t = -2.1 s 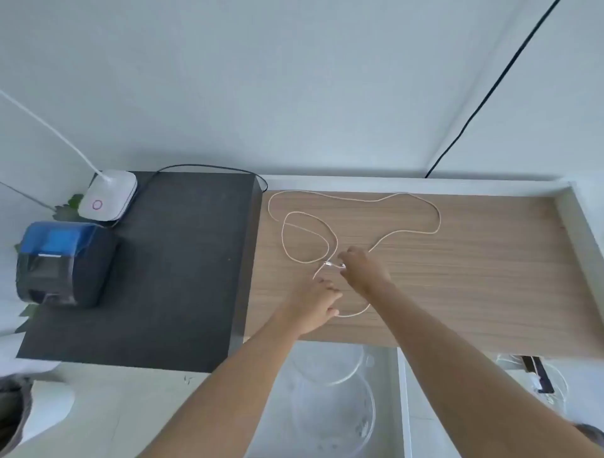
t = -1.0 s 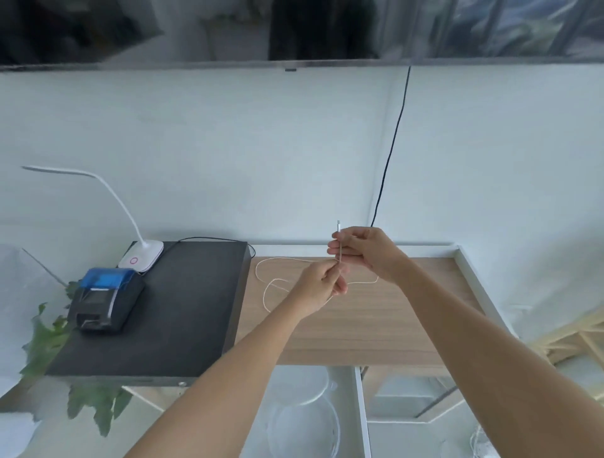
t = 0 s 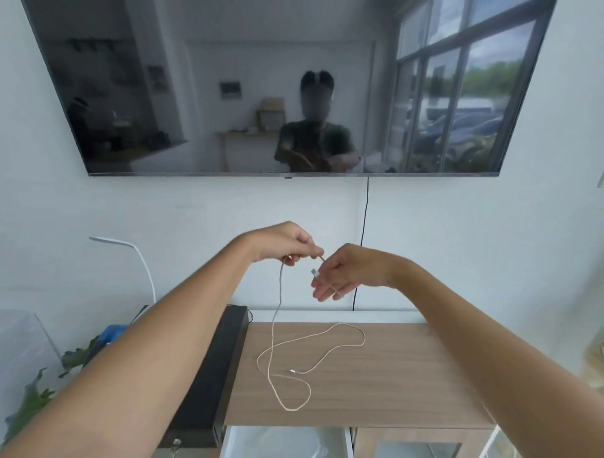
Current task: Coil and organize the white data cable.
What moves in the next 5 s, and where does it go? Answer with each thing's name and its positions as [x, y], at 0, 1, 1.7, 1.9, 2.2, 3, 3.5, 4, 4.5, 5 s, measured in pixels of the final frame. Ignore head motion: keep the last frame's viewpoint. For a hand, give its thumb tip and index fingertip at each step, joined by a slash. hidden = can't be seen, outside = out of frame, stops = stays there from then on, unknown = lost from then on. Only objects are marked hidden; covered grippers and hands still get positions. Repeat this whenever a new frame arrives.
white data cable: [283, 335] [320, 327] [314, 303] [325, 301] [314, 300] [315, 287] [336, 280] [347, 272] [354, 249] [349, 238]
left hand: [323, 252]/[315, 259] [341, 251]/[342, 267] [340, 223]/[346, 239] [341, 232]/[349, 248] [336, 249]/[335, 263] [350, 211]/[361, 223] [355, 240]/[369, 239] [360, 236]/[375, 236] [353, 259]/[357, 277] [343, 217]/[349, 232]
right hand: [316, 277]/[313, 285] [351, 205]/[334, 205] [350, 203]/[334, 203] [353, 201]/[331, 199] [367, 174]/[329, 194] [377, 176]/[338, 210] [380, 183]/[342, 201] [364, 218]/[344, 204] [356, 220]/[340, 211] [341, 229]/[332, 236]

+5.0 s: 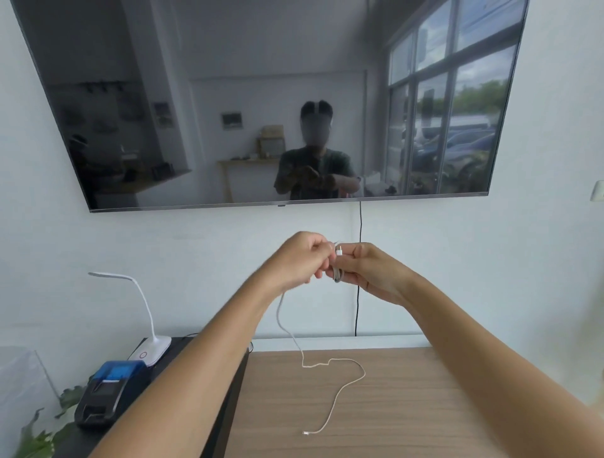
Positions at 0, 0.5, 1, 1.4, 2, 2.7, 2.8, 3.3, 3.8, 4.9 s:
white data cable: [338, 266] [326, 256] [328, 272] [327, 275] [327, 248] [315, 276] [314, 286] [322, 265] [324, 271] [319, 266]
left hand: [327, 247]/[333, 262] [326, 266]/[323, 282] [317, 289]/[314, 302] [312, 234]/[305, 250] [328, 266]/[335, 286] [300, 273]/[302, 276] [306, 258]/[296, 271] [316, 284]/[323, 302] [324, 304]/[322, 318] [322, 298]/[331, 317]
right hand: [326, 259]/[318, 266] [326, 250]/[306, 257] [319, 250]/[299, 263] [317, 257]/[300, 271] [350, 205]/[305, 235] [333, 219]/[282, 272] [326, 228]/[282, 284] [346, 223]/[300, 260] [347, 221]/[296, 265] [351, 219]/[296, 255]

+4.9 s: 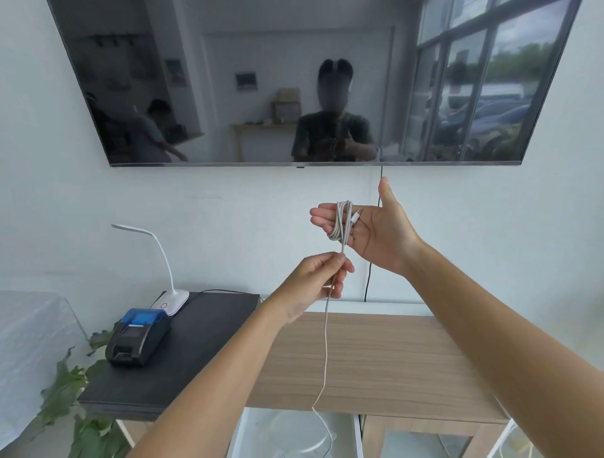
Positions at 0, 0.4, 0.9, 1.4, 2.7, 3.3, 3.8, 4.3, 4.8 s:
white data cable: [343, 223] [349, 246] [358, 228] [348, 223] [352, 217] [339, 250] [345, 220] [329, 248] [334, 235]
left hand: [343, 255]/[351, 273] [335, 227]/[336, 242] [345, 232]/[357, 245] [339, 259]/[346, 278] [346, 258]/[350, 279] [336, 213]/[329, 233] [338, 245]/[342, 269] [313, 239]/[313, 248] [323, 227]/[331, 244]
right hand: [378, 176]/[319, 211] [369, 190]/[316, 242] [388, 188]/[334, 224] [384, 181]/[325, 211] [392, 176]/[330, 203] [353, 198]/[316, 249] [384, 182]/[323, 206] [351, 191]/[299, 245] [362, 193]/[310, 233]

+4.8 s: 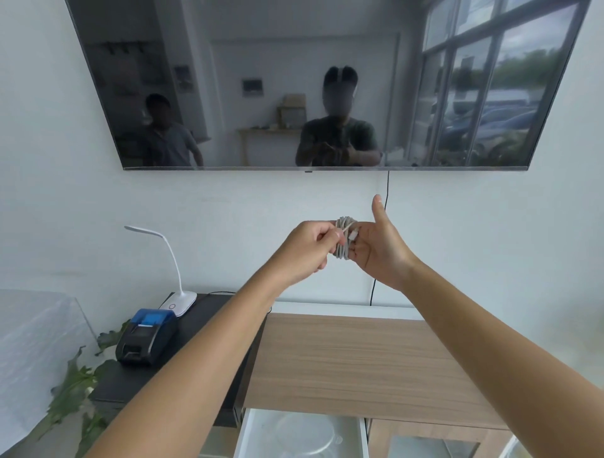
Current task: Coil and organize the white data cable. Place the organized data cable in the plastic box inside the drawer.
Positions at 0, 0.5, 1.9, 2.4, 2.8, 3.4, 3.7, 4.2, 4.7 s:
white data cable: [344, 237] [345, 228] [325, 240] [326, 248] [344, 237] [334, 259] [332, 268] [338, 278] [328, 290]
left hand: [334, 229]/[341, 246] [329, 255]/[339, 259] [309, 242]/[323, 258] [308, 245]/[321, 261] [319, 258]/[322, 254] [329, 252]/[323, 234] [334, 273]/[332, 252] [330, 280]/[333, 276] [323, 295]/[318, 281]
right hand: [371, 197]/[321, 235] [355, 203]/[333, 216] [330, 215]/[331, 240] [333, 239]/[335, 257] [352, 233]/[350, 249] [342, 252]/[340, 266] [337, 262]/[340, 274] [343, 274]/[341, 283] [337, 289]/[333, 281]

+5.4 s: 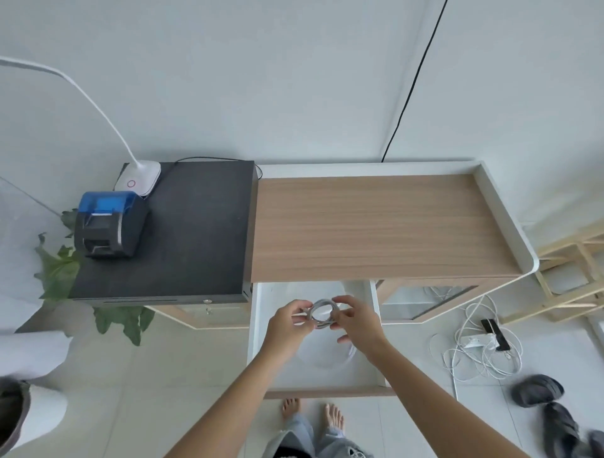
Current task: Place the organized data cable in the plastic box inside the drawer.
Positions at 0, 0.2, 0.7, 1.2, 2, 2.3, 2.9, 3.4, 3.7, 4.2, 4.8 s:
white data cable: [324, 313] [324, 328] [324, 339] [321, 330] [317, 327] [317, 327] [317, 327] [317, 327] [317, 327] [317, 327] [316, 312]
clear round plastic lid: [316, 292] [316, 292] [316, 292] [316, 292] [323, 331] [324, 334] [321, 330] [318, 331] [322, 334] [322, 329] [319, 316]
clear round plastic box: [325, 340] [325, 340] [325, 340] [325, 340] [325, 340] [325, 340] [325, 340] [325, 340] [325, 340] [322, 326] [319, 312]
left hand: [312, 324]/[312, 309] [313, 339]/[315, 325] [312, 347]/[318, 340] [308, 335]/[314, 335] [297, 326]/[298, 330] [293, 333]/[291, 332] [294, 325]/[288, 321] [294, 327]/[283, 321] [298, 332]/[289, 324] [296, 326]/[288, 317] [296, 315]/[287, 307]
right hand: [337, 312]/[331, 302] [336, 330]/[331, 320] [336, 340]/[335, 335] [345, 337]/[341, 329] [347, 323]/[353, 318] [348, 326]/[353, 318] [344, 327]/[350, 328] [340, 328]/[353, 329] [345, 332]/[355, 324] [344, 327]/[353, 316] [351, 321]/[352, 316]

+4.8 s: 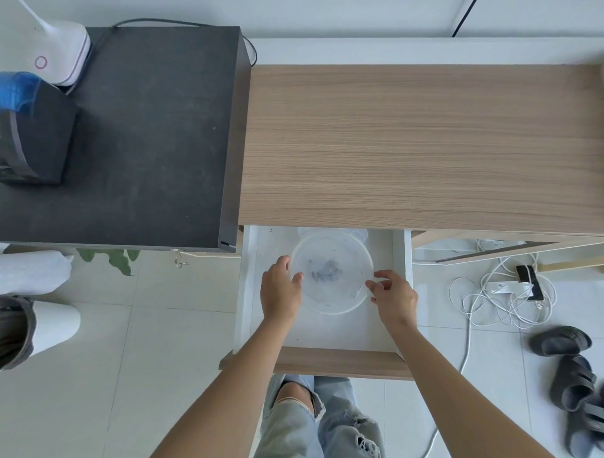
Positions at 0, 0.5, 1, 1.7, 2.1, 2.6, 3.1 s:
clear round plastic lid: [330, 272] [330, 277] [331, 276] [328, 280] stops
left hand: [299, 271]/[288, 258] [300, 278]/[283, 269] [315, 281]/[293, 236] [314, 293]/[304, 245] stops
right hand: [372, 281]/[374, 274] [375, 284]/[384, 283] [359, 286]/[371, 284] [332, 328]/[360, 264] [333, 339]/[360, 263] [330, 327]/[357, 268] [331, 284]/[356, 247]

